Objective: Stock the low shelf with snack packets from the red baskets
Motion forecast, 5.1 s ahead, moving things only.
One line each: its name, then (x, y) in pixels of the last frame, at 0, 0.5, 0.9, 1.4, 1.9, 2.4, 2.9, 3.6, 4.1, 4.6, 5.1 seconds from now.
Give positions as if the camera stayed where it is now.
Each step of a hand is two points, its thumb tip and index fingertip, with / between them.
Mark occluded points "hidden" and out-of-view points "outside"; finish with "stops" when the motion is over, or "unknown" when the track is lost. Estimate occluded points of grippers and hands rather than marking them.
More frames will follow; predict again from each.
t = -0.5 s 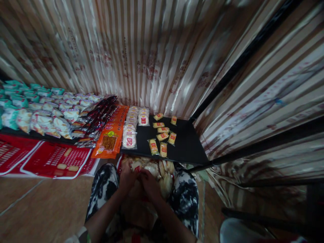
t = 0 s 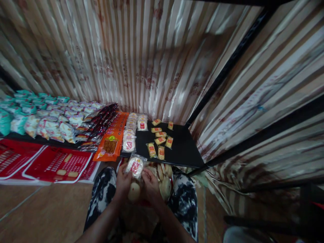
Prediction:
round white rice cracker packet with red label: (135, 167) (145, 153) (146, 135) (143, 131) stops
round white rice cracker packet with red label: hidden hidden hidden hidden hidden hidden hidden (130, 181) (134, 176) (136, 175) (139, 180)
left hand: (132, 171)/(128, 165) (138, 162)/(137, 154) (147, 143)/(146, 137) (146, 136)/(145, 132) (146, 135)/(146, 132) (148, 148)/(149, 142) (131, 186)/(131, 176) (126, 181)/(127, 175) (128, 178)/(132, 171) (129, 180)/(134, 182) (134, 170)/(136, 165)
right hand: (142, 172)/(141, 168) (150, 156)/(150, 154) (151, 136)/(150, 134) (148, 132)/(147, 131) (148, 132)/(147, 131) (151, 140)/(146, 137) (135, 175)/(130, 172) (130, 178)/(125, 177) (137, 168)/(137, 169) (141, 171)/(141, 172) (142, 175)/(141, 174)

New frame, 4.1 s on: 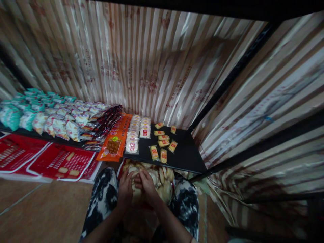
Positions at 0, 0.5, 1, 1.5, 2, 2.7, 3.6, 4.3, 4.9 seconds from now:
round white rice cracker packet with red label: (136, 178) (138, 177) (141, 182) (149, 160) (149, 139) (145, 138) stops
left hand: (130, 180)/(133, 173) (132, 181)/(136, 184) (137, 172)/(139, 167) (141, 161)/(140, 156) (148, 150)/(149, 145) (149, 143)/(149, 140) (145, 162)/(151, 160) (134, 198)/(135, 191) (129, 176)/(129, 171)
right hand: (140, 170)/(138, 171) (144, 173)/(143, 175) (144, 177)/(143, 176) (153, 160)/(153, 157) (154, 139)/(154, 138) (150, 138)/(150, 138) (152, 146)/(149, 143) (139, 191)/(135, 187) (135, 180)/(133, 172)

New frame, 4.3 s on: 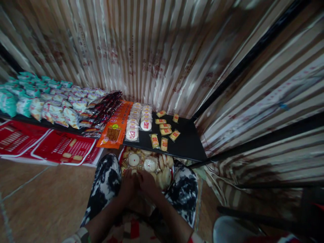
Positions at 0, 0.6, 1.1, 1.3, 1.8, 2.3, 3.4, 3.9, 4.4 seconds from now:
round white rice cracker packet with red label: hidden hidden (139, 155) (140, 158) (142, 159) (139, 163) (156, 135) (147, 128) (146, 128)
left hand: (135, 181)/(136, 175) (130, 162)/(130, 158) (135, 159)/(135, 154) (134, 162)/(132, 156) (138, 165)/(140, 165) (135, 164)/(136, 161) (148, 141)/(148, 132) stops
right hand: (140, 175)/(136, 172) (136, 165)/(134, 158) (143, 158)/(142, 154) (144, 159)/(143, 155) (145, 164)/(146, 162) (148, 162)/(151, 153) (160, 135)/(158, 136) (152, 129)/(151, 129) (151, 130)/(152, 129)

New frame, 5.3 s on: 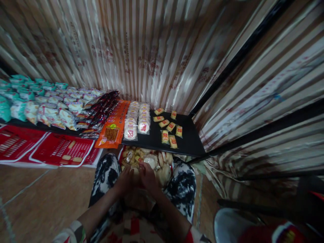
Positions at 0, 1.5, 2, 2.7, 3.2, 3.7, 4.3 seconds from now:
round white rice cracker packet with red label: (136, 175) (134, 173) (137, 173) (144, 165) (148, 141) (144, 132) (145, 130)
left hand: (133, 181)/(136, 172) (128, 169)/(127, 164) (134, 174)/(130, 166) (140, 162)/(143, 151) (142, 146)/(143, 137) (146, 145)/(147, 136) (145, 144)/(146, 138)
right hand: (143, 169)/(138, 164) (141, 171)/(140, 176) (144, 176)/(144, 179) (148, 165)/(147, 161) (151, 141)/(151, 141) (149, 135)/(149, 135) (149, 134)/(149, 134)

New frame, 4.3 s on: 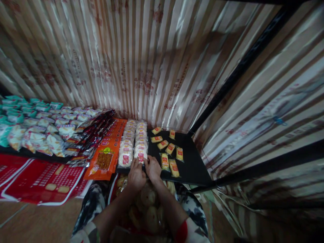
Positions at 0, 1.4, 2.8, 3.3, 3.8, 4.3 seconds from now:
round white rice cracker packet with red label: (148, 196) (146, 212) (136, 204) (139, 198) (139, 199) (143, 197)
left hand: (141, 173)/(142, 164) (136, 211)/(137, 214) (127, 208)/(133, 206) (127, 210)/(129, 209) (135, 205)/(133, 202) (138, 193)/(140, 188)
right hand: (145, 159)/(146, 158) (156, 212)/(151, 206) (147, 205)/(144, 203) (148, 202)/(149, 203) (149, 205)/(148, 200) (148, 195)/(148, 187)

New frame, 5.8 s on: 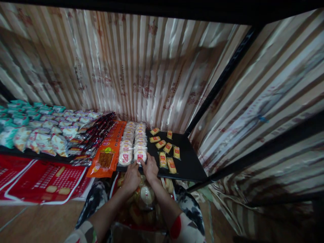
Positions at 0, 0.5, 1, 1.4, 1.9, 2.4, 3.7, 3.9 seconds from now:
round white rice cracker packet with red label: (147, 195) (147, 195) (147, 195) (146, 197) (145, 200) (147, 204) outside outside
left hand: (138, 173)/(142, 165) (138, 168)/(139, 160) (140, 186)/(144, 184) unknown
right hand: (142, 160)/(146, 153) (142, 155)/(146, 148) (157, 176)/(155, 173) (152, 200)/(147, 194) (147, 204)/(145, 193) (152, 207)/(152, 196) outside outside

